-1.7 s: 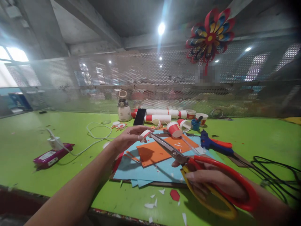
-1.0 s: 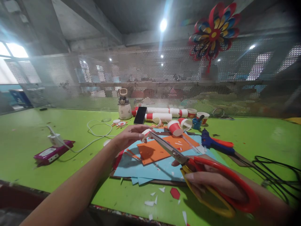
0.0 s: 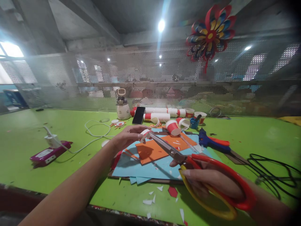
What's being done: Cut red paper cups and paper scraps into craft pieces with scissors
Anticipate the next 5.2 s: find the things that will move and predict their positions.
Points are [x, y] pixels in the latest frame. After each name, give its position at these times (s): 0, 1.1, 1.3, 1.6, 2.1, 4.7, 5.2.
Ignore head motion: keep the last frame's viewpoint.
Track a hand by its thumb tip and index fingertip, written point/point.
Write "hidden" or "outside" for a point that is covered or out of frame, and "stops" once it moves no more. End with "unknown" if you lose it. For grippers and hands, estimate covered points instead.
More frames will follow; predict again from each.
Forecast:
cut-off paper cup bottom: [145, 134] [144, 133] [146, 131] [147, 128] [148, 130] [143, 138] [143, 139]
left hand: [143, 138]/[151, 130] [140, 128]/[149, 127] [144, 132]/[149, 124] [149, 135]/[150, 122] [153, 138]/[150, 125] [141, 130]/[148, 136] [141, 131]/[146, 138]

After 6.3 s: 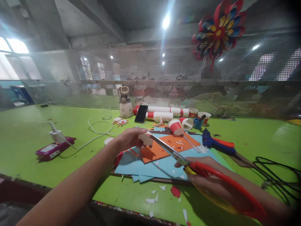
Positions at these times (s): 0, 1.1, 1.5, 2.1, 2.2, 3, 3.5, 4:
red and yellow handled scissors: [189, 166] [190, 157] [182, 157] [182, 154] stops
cut-off paper cup bottom: [146, 139] [148, 132] [145, 123] [160, 137] [161, 137] [163, 139] [159, 135] [159, 134]
left hand: [148, 130]/[152, 138] [144, 125]/[154, 127] [141, 124]/[148, 117] [161, 143]/[168, 133] [162, 143]/[167, 134] [165, 142]/[168, 138] [157, 138]/[164, 131] [156, 139]/[164, 130]
right hand: [189, 175]/[180, 173] [185, 163]/[178, 158] [185, 163]/[179, 153] [167, 138]/[165, 142] [166, 140]/[166, 145] [168, 140]/[169, 148] [184, 143]/[196, 150] [184, 157]/[182, 156]

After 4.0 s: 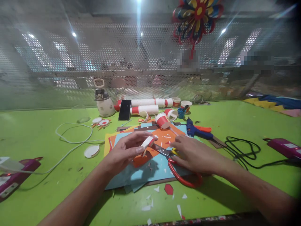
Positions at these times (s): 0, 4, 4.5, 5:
red and yellow handled scissors: [173, 157] hidden [179, 175] [179, 173]
cut-off paper cup bottom: [148, 143] [136, 135] stops
left hand: [145, 150]/[152, 136] [136, 144]/[142, 127] [141, 144]/[140, 122] [143, 143]/[141, 124]

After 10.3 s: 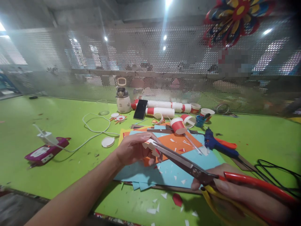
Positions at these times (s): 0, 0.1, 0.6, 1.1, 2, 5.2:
red and yellow handled scissors: hidden [210, 180] [208, 181] [209, 180] hidden [197, 182]
cut-off paper cup bottom: [152, 147] [153, 147] [152, 148] [152, 148] [152, 149] [154, 132]
left hand: [150, 138]/[160, 147] [150, 138]/[160, 146] [151, 139]/[158, 149] [151, 139]/[157, 147] [152, 139]/[159, 150] [150, 131]/[160, 123]

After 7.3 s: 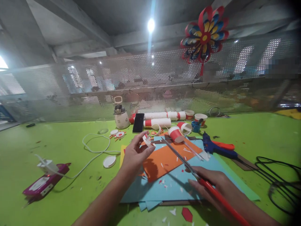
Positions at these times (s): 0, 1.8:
cut-off paper cup bottom: [147, 141] [153, 151]
left hand: [155, 146]/[150, 133] [150, 154]/[159, 142]

